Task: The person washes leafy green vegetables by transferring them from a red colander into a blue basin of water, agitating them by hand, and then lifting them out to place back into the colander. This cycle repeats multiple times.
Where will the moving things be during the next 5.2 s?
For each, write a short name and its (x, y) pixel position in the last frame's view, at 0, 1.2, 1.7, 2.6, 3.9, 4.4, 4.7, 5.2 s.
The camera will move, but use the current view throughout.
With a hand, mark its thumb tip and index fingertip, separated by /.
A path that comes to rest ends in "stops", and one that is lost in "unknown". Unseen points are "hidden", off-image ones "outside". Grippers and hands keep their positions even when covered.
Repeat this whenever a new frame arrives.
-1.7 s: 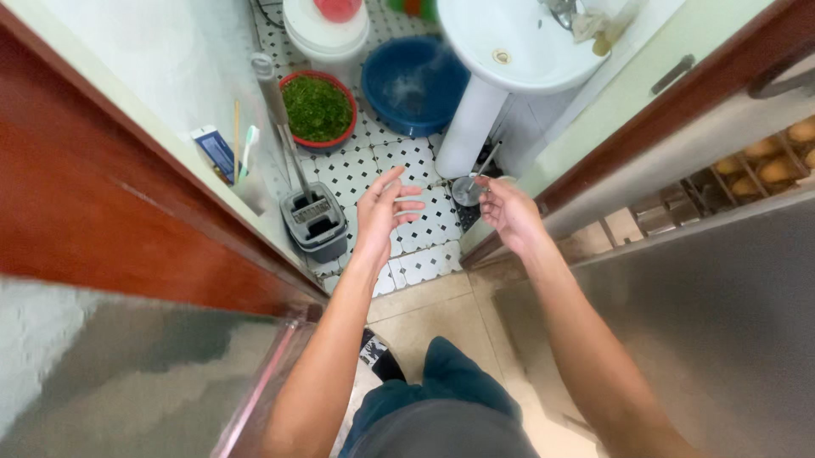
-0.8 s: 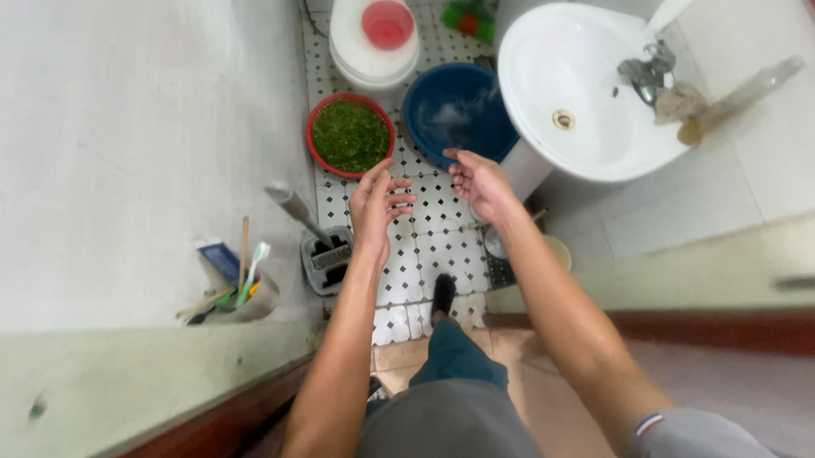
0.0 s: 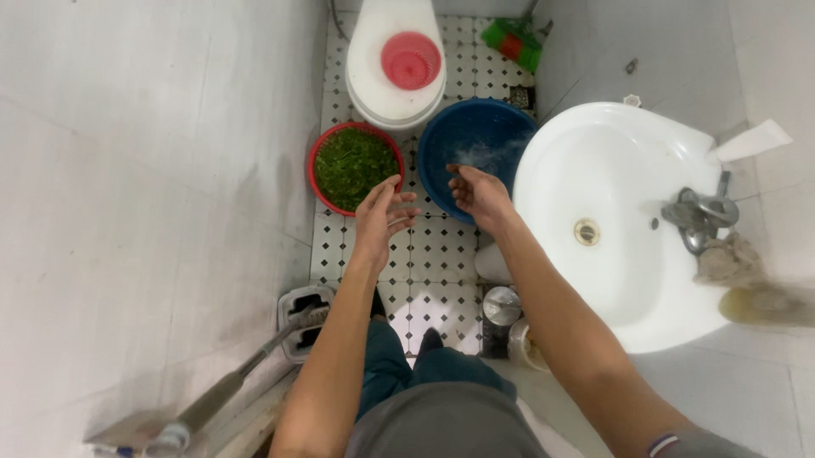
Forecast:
large red colander: (355, 169) (355, 169) (355, 169) (355, 169) (380, 227) (462, 169) (462, 137) (502, 116)
pile of leafy greens: (354, 169) (354, 169) (354, 169) (354, 169) (376, 208) (457, 150) (474, 130) (476, 161)
water tap handle: (632, 100) (573, 109) (564, 113) (544, 45) hidden hidden hidden hidden
left hand: (389, 185)/(399, 176) (468, 85)/(471, 92) (480, 89)/(482, 96) (299, 141)/(296, 142) (324, 190)/(314, 183) (399, 125)/(393, 118) (423, 107)/(418, 95) (448, 122)/(453, 110)
right hand: (466, 167)/(450, 169) (561, 117)/(577, 111) (559, 123)/(566, 124) (377, 106)/(380, 110) (424, 165)/(425, 158) (496, 138)/(486, 144) (497, 142)/(485, 141) (488, 159)/(488, 159)

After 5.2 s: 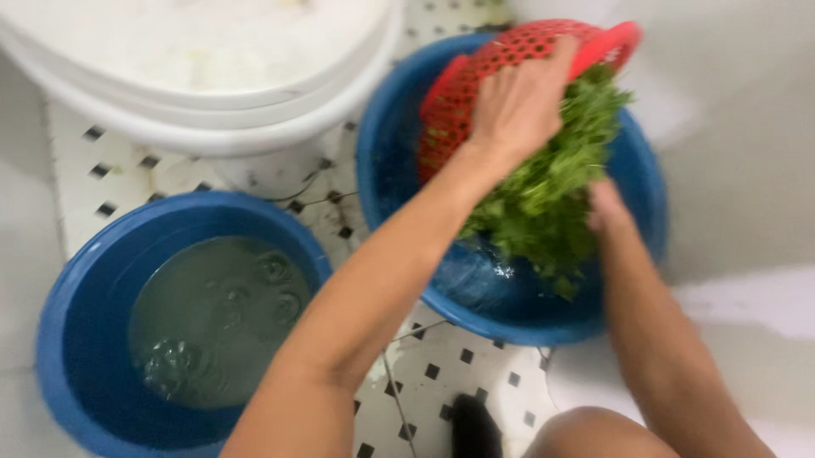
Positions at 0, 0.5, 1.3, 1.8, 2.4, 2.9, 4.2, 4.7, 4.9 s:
large red colander: (509, 95) (548, 101) (722, 39) (617, 137) (631, 116) (623, 161) (611, 27) (672, 102) (666, 213)
pile of leafy greens: (548, 178) (529, 212) (567, 267) (567, 267) (567, 267) (567, 267) (490, 205) (491, 216) (487, 188)
left hand: (542, 93)/(562, 48) (558, 112)/(580, 101) (614, 69)/(649, 40) (502, 171)/(504, 173) (497, 116)/(479, 63) (442, 36)/(470, 60) outside (621, 115)/outside (569, 214)/(585, 115)
right hand: (563, 170)/(556, 169) (606, 201)/(625, 181) (794, 79)/outside (690, 186)/(736, 163) (692, 209)/(679, 182) (676, 239)/(665, 220) (441, 189)/(450, 153) (453, 188)/(458, 164) (525, 129)/(522, 108)

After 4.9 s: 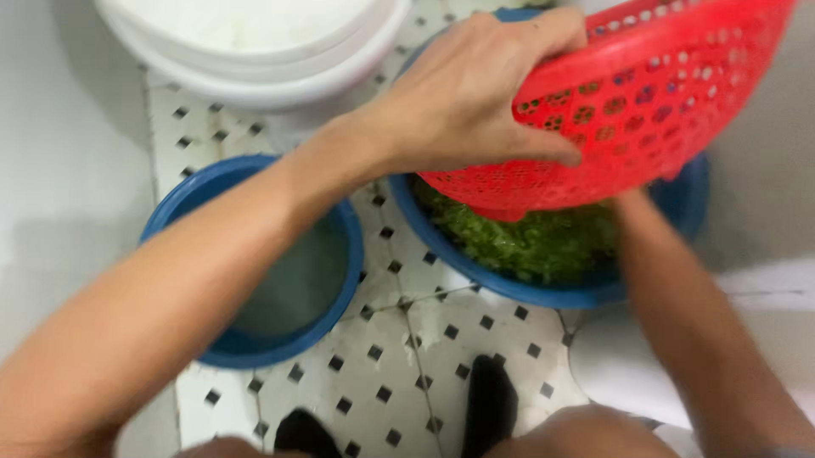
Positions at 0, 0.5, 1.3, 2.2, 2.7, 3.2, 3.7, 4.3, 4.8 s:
large red colander: (605, 108) (316, 210) (231, 159) hidden hidden (162, 105) (256, 221) (259, 230) (264, 225)
small blue basin: (255, 263) (255, 263) (232, 301) (120, 232) (125, 209) (203, 247) (293, 328) hidden hidden
pile of leafy greens: (541, 229) (541, 229) (541, 229) (541, 229) (541, 229) (541, 229) (541, 229) (541, 229) (519, 192)
left hand: (562, 153)/(567, 48) (288, 353)/(266, 314) (136, 223)/(111, 166) unknown
right hand: (563, 107)/(563, 86) (500, 133)/(505, 125) (346, 310)/(332, 278) (210, 202)/(210, 203) (240, 188)/(233, 184) (286, 273)/(257, 272) (371, 259)/(364, 254) (392, 291)/(385, 277) (517, 154)/(527, 131)

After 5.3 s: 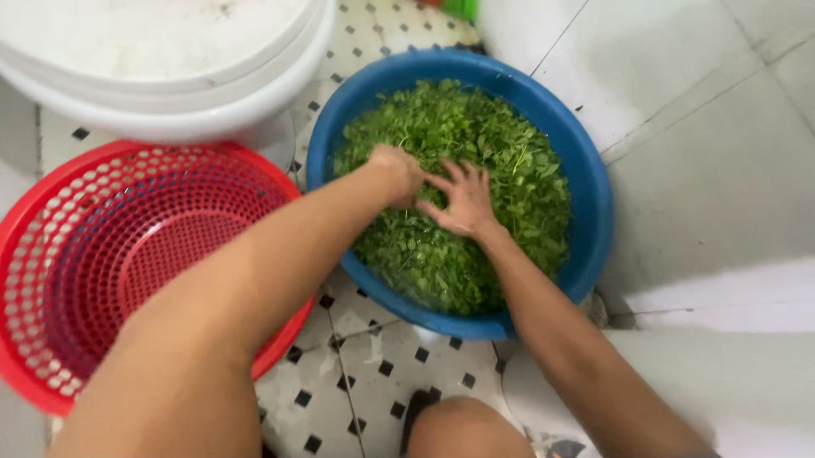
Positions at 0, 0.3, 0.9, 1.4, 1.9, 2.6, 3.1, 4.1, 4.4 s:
pile of leafy greens: (452, 197) (446, 186) (450, 204) (446, 181) (459, 183) (451, 190) (452, 192) (448, 187) (443, 193)
left hand: (402, 204)/(404, 181) (417, 201)/(438, 157) (406, 210)/(404, 185) (447, 136)/(436, 100) (451, 99)/(453, 93) (397, 223)/(401, 202) (427, 178)/(418, 153) (409, 271)/(424, 216) (406, 233)/(398, 209)
right hand: (421, 210)/(426, 175) (451, 142)/(481, 116) (452, 226)/(459, 203) (482, 155)/(487, 125) (523, 123)/(557, 102) (441, 217)/(454, 193) (462, 186)/(470, 186) (438, 246)/(471, 222) (454, 251)/(460, 242)

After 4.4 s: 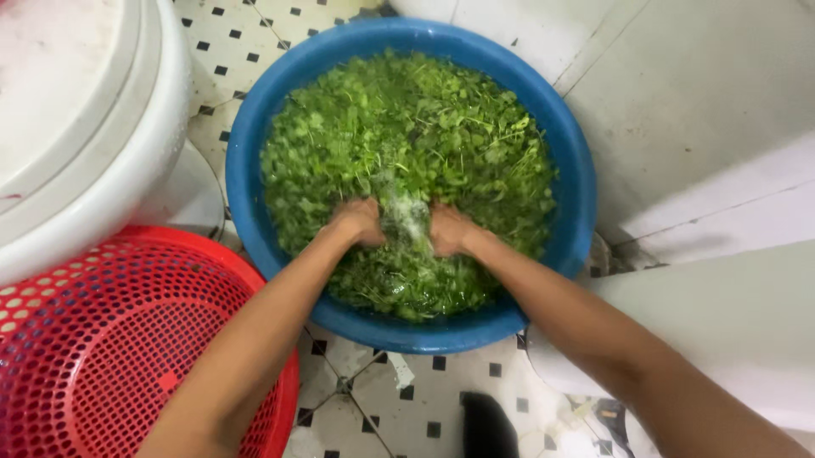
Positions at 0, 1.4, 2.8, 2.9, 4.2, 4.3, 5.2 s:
left hand: (381, 240)/(366, 214) (379, 237)/(375, 171) (350, 142)/(303, 101) (364, 149)/(313, 108) (331, 164)/(314, 146) (349, 177)/(336, 138) (377, 204)/(356, 166)
right hand: (440, 239)/(444, 226) (429, 204)/(431, 184) (462, 114)/(488, 78) (436, 120)/(466, 95) (447, 109)/(452, 73) (416, 97)/(423, 52) (404, 171)/(433, 133)

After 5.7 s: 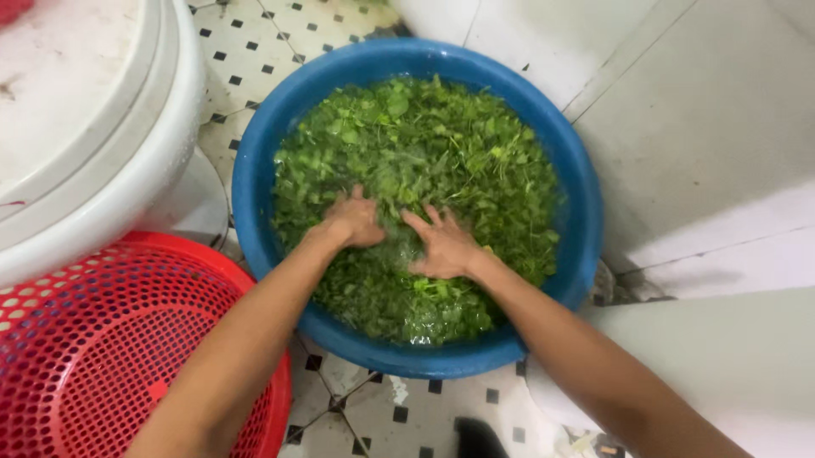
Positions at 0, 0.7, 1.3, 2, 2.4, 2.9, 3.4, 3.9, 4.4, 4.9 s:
pile of leafy greens: (418, 210) (409, 209) (413, 214) (415, 258) (403, 249) (361, 269) stops
handful of leafy greens: hidden hidden hidden (461, 95) (447, 142) (424, 158) (60, 440) (116, 440) (121, 445) (92, 447)
left hand: (384, 237)/(375, 194) (411, 158)/(390, 122) (395, 205)/(331, 183) (377, 49)/(388, 54) (370, 226)/(363, 201) (288, 206)/(313, 199) outside/(9, 421) outside/(99, 423) outside/(10, 436) (280, 266)/(283, 268)
right hand: (409, 265)/(412, 209) (450, 158)/(463, 88) (435, 196)/(476, 171) (444, 92)/(455, 87) (444, 154)/(465, 137) (423, 174)/(430, 156) (110, 454)/(76, 411) (88, 386)/(23, 309) (110, 372)/(74, 336) (328, 201)/(329, 186)

